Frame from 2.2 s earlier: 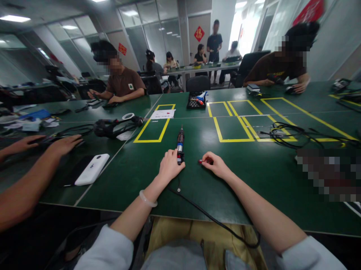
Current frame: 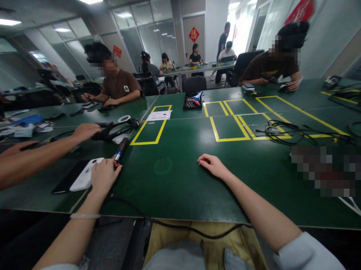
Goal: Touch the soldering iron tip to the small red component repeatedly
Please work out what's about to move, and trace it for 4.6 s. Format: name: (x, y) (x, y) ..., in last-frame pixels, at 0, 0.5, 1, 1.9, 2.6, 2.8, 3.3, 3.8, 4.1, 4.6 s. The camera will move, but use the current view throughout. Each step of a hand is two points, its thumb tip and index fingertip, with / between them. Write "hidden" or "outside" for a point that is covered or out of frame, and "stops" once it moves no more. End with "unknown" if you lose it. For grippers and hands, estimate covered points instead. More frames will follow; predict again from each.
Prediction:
black corded soldering iron with blue label: (121, 151) (118, 154) (118, 154) (118, 154) (129, 152) (155, 149) (194, 147) (194, 146) (190, 146) (134, 149)
left hand: (120, 165)/(115, 163) (195, 156)/(198, 153) (198, 159)/(197, 160) (144, 161)/(138, 150) (134, 166)/(128, 157) (161, 164)/(155, 153) (199, 166)/(195, 150) (202, 162)/(196, 149) (195, 163)/(190, 149) (137, 161)/(130, 152)

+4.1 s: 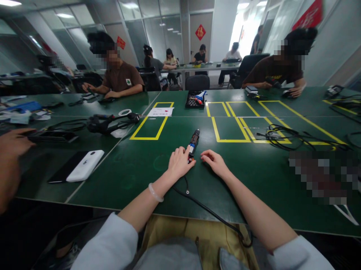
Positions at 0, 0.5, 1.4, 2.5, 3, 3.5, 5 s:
black corded soldering iron with blue label: (193, 144) (136, 143) (124, 143) (124, 143) (128, 143) (131, 143) (198, 143)
left hand: (195, 161)/(191, 147) (137, 156)/(130, 146) (143, 146)/(142, 147) (197, 161)/(196, 156) unknown

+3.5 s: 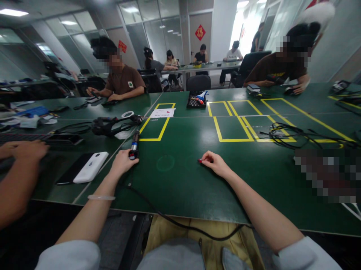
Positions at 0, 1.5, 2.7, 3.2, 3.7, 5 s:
black corded soldering iron with blue label: (135, 144) (201, 143) (127, 145) stops
left hand: (141, 159)/(135, 152) (204, 158)/(197, 147) (126, 158)/(119, 153) (168, 147)/(169, 148) (202, 155)/(203, 156) (179, 158)/(181, 153)

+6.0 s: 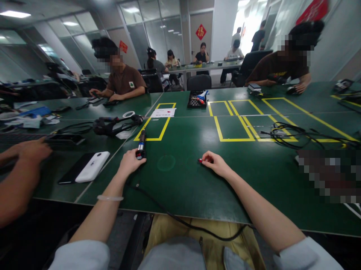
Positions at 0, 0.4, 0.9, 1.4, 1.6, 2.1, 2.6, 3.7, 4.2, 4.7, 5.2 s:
black corded soldering iron with blue label: (167, 144) (184, 143) (199, 145) (200, 144) (200, 144) (170, 146) (129, 145) stops

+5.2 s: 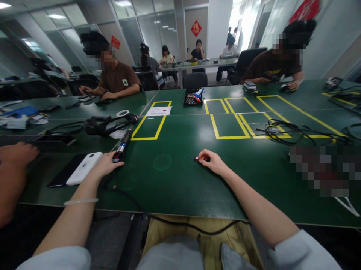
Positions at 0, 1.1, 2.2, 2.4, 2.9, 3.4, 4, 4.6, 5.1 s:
black corded soldering iron with blue label: (123, 146) (192, 145) (156, 145) (135, 146) (122, 145) (122, 147) (122, 147) (122, 147) (124, 143)
left hand: (122, 161)/(116, 154) (197, 164)/(193, 148) (157, 160)/(153, 147) (136, 160)/(131, 148) (123, 157)/(118, 156) (195, 152)/(197, 146) (198, 158)/(197, 158) (198, 159)/(196, 155) (131, 155)/(124, 146)

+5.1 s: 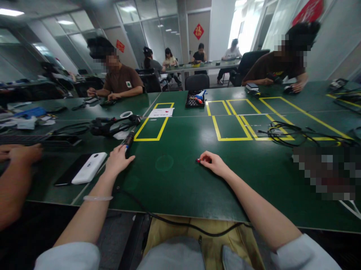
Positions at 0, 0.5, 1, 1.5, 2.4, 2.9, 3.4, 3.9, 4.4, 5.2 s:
black corded soldering iron with blue label: (128, 143) (129, 146) (172, 145) (196, 146) (182, 146) (137, 146) (132, 147) (125, 148) stops
left hand: (134, 155)/(127, 146) (135, 161)/(128, 153) (175, 162)/(171, 150) (198, 166)/(195, 151) (182, 162)/(177, 148) (137, 159)/(131, 150) unknown

